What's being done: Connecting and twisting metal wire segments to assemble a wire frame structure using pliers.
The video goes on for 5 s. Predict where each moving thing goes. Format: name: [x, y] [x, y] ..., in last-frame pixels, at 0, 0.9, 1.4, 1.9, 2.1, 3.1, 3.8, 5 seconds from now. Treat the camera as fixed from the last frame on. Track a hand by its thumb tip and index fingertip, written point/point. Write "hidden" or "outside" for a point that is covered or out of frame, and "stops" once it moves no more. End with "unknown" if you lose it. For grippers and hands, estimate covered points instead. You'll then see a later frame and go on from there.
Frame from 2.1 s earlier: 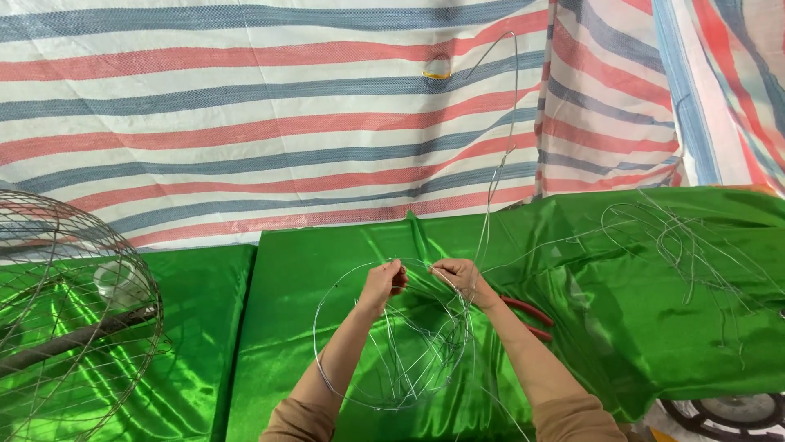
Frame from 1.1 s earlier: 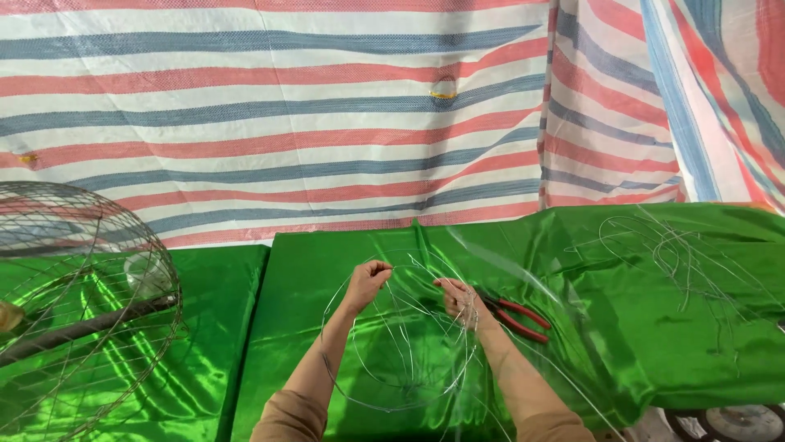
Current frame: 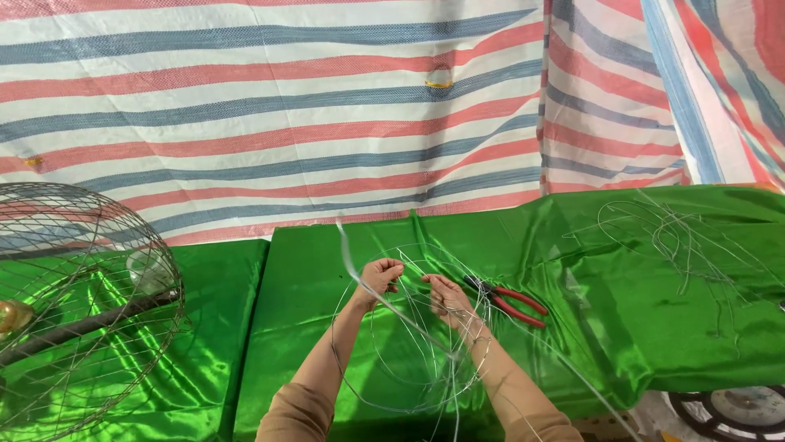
silver wire frame with two rings: [410, 338] [409, 333] [417, 337] [418, 341] [417, 341] [422, 348] [418, 346] [406, 302]
left hand: [403, 267]/[403, 265] [397, 265]/[398, 264] [398, 268]/[400, 269] [406, 271]/[409, 273] [409, 270]/[411, 269] [414, 279]/[413, 278] [398, 275]/[404, 272] [333, 281]/[342, 280]
right hand: [431, 276]/[423, 276] [430, 289]/[424, 290] [473, 252]/[471, 251] [408, 280]/[413, 284] [405, 281]/[415, 292] [409, 289]/[416, 293] [416, 287]/[417, 292] [482, 245]/[462, 253]

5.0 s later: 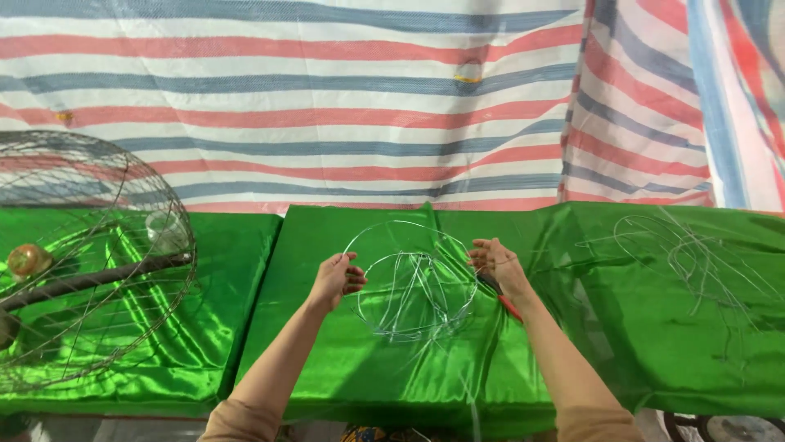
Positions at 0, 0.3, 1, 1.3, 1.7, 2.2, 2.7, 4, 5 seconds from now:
silver wire frame with two rings: [413, 282] [407, 270] [395, 291] [398, 290] [401, 292] [394, 294] [390, 292] [390, 293] [386, 285]
left hand: [345, 255]/[353, 255] [338, 234]/[346, 235] [318, 270]/[319, 273] [312, 268]/[305, 261] [347, 251]/[350, 250] [352, 247]/[356, 252] [299, 283]/[300, 277] [439, 350]/[423, 329] [422, 312]/[424, 319]
right hand: [495, 235]/[474, 241] [461, 271]/[464, 239] [446, 266]/[442, 264] [476, 266]/[472, 258] [471, 287]/[468, 278] [454, 288]/[450, 285] [453, 294]/[449, 294] [450, 304]/[449, 303] [441, 322]/[436, 304]

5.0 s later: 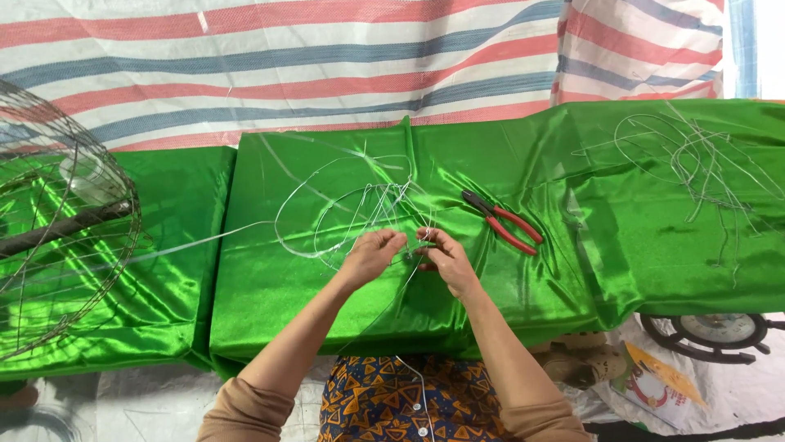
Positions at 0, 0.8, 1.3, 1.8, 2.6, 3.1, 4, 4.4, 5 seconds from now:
silver wire frame with two rings: [361, 215] [354, 213] [359, 210] [366, 208] [373, 207] [368, 204] [390, 202] [384, 203] [383, 207]
left hand: [403, 241]/[406, 248] [327, 276]/[331, 269] [316, 267]/[314, 261] [322, 253]/[331, 254] [326, 250]/[330, 251] [331, 251]/[330, 247] [336, 246]/[340, 248] [331, 246]/[337, 251] [335, 251]/[342, 256]
right hand: [424, 250]/[418, 231] [412, 248]/[406, 241] [418, 251]/[416, 234] [423, 245]/[423, 228] [453, 242]/[466, 233] [376, 259]/[369, 253] [383, 255]/[375, 257] [377, 262]/[372, 268] [382, 257]/[381, 263]

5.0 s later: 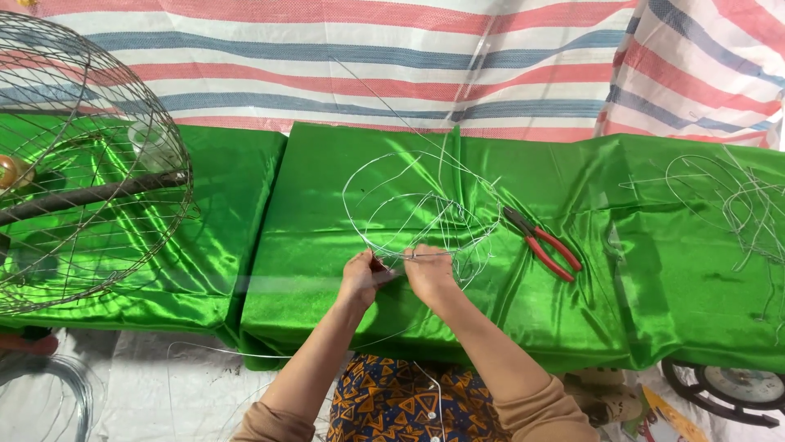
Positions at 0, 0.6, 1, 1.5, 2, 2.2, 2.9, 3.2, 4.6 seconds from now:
silver wire frame with two rings: [423, 214] [425, 216] [416, 209] [421, 209] [420, 205] [420, 204] [417, 205] [415, 205] [445, 219]
left hand: [368, 250]/[374, 255] [368, 247]/[376, 254] [363, 248]/[372, 254] [374, 245]/[374, 250] [381, 254]/[374, 249] [382, 252]/[374, 248] [376, 250]/[370, 247] [377, 250]/[373, 249] [390, 263]/[387, 255]
right hand: [417, 263]/[415, 269] [408, 254]/[408, 263] [414, 250]/[413, 259] [416, 250]/[419, 261] [418, 249]/[415, 259] [410, 244]/[411, 256] [413, 248]/[411, 257] [412, 248]/[408, 257] [440, 300]/[432, 284]

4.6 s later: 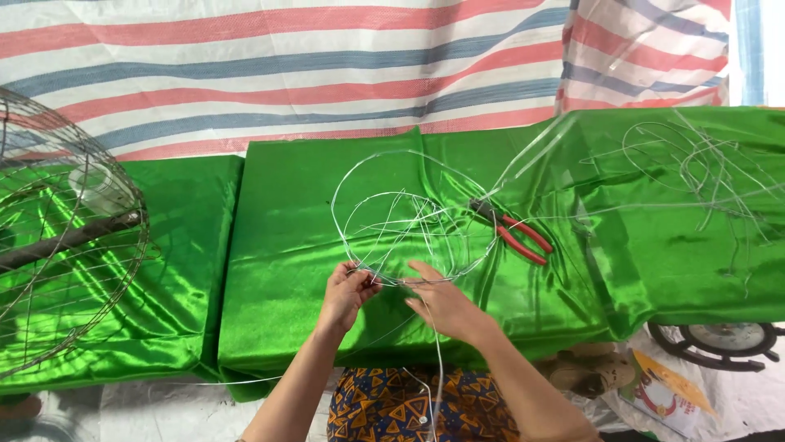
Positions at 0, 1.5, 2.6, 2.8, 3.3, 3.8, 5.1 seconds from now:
silver wire frame with two rings: [411, 221] [397, 229] [399, 226] [401, 225] [393, 224] [392, 225] [388, 220]
left hand: [364, 273]/[359, 265] [330, 263]/[333, 254] [345, 265]/[340, 257] [370, 291]/[364, 294] [437, 296]/[450, 290] [427, 304]/[435, 302] [405, 302]/[412, 302]
right hand: [414, 304]/[405, 289] [456, 240]/[454, 216] [444, 244]/[443, 239] [480, 233]/[485, 225] [456, 246]/[456, 244] [459, 238]/[455, 229] [456, 218]/[456, 219]

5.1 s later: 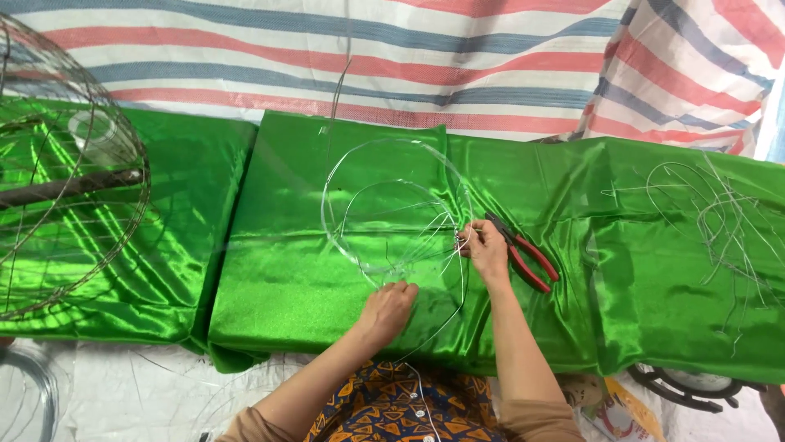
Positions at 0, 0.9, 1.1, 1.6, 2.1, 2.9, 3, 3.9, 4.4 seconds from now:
silver wire frame with two rings: [397, 215] [397, 207] [398, 207] [402, 202] stops
left hand: [401, 300]/[408, 300] [375, 290]/[380, 281] [340, 274]/[331, 263] [355, 261]/[347, 244] [354, 253]/[346, 251] [330, 259]/[339, 259] [333, 260]/[342, 260] [332, 253]/[343, 253] [336, 253]/[345, 254]
right hand: [468, 226]/[467, 226] [417, 259]/[419, 257] [411, 261]/[411, 259] [403, 267]/[406, 264] [396, 263]/[397, 264] [390, 274]/[387, 274] [389, 274]/[387, 272] [376, 267]/[376, 263] [377, 267]/[377, 265]

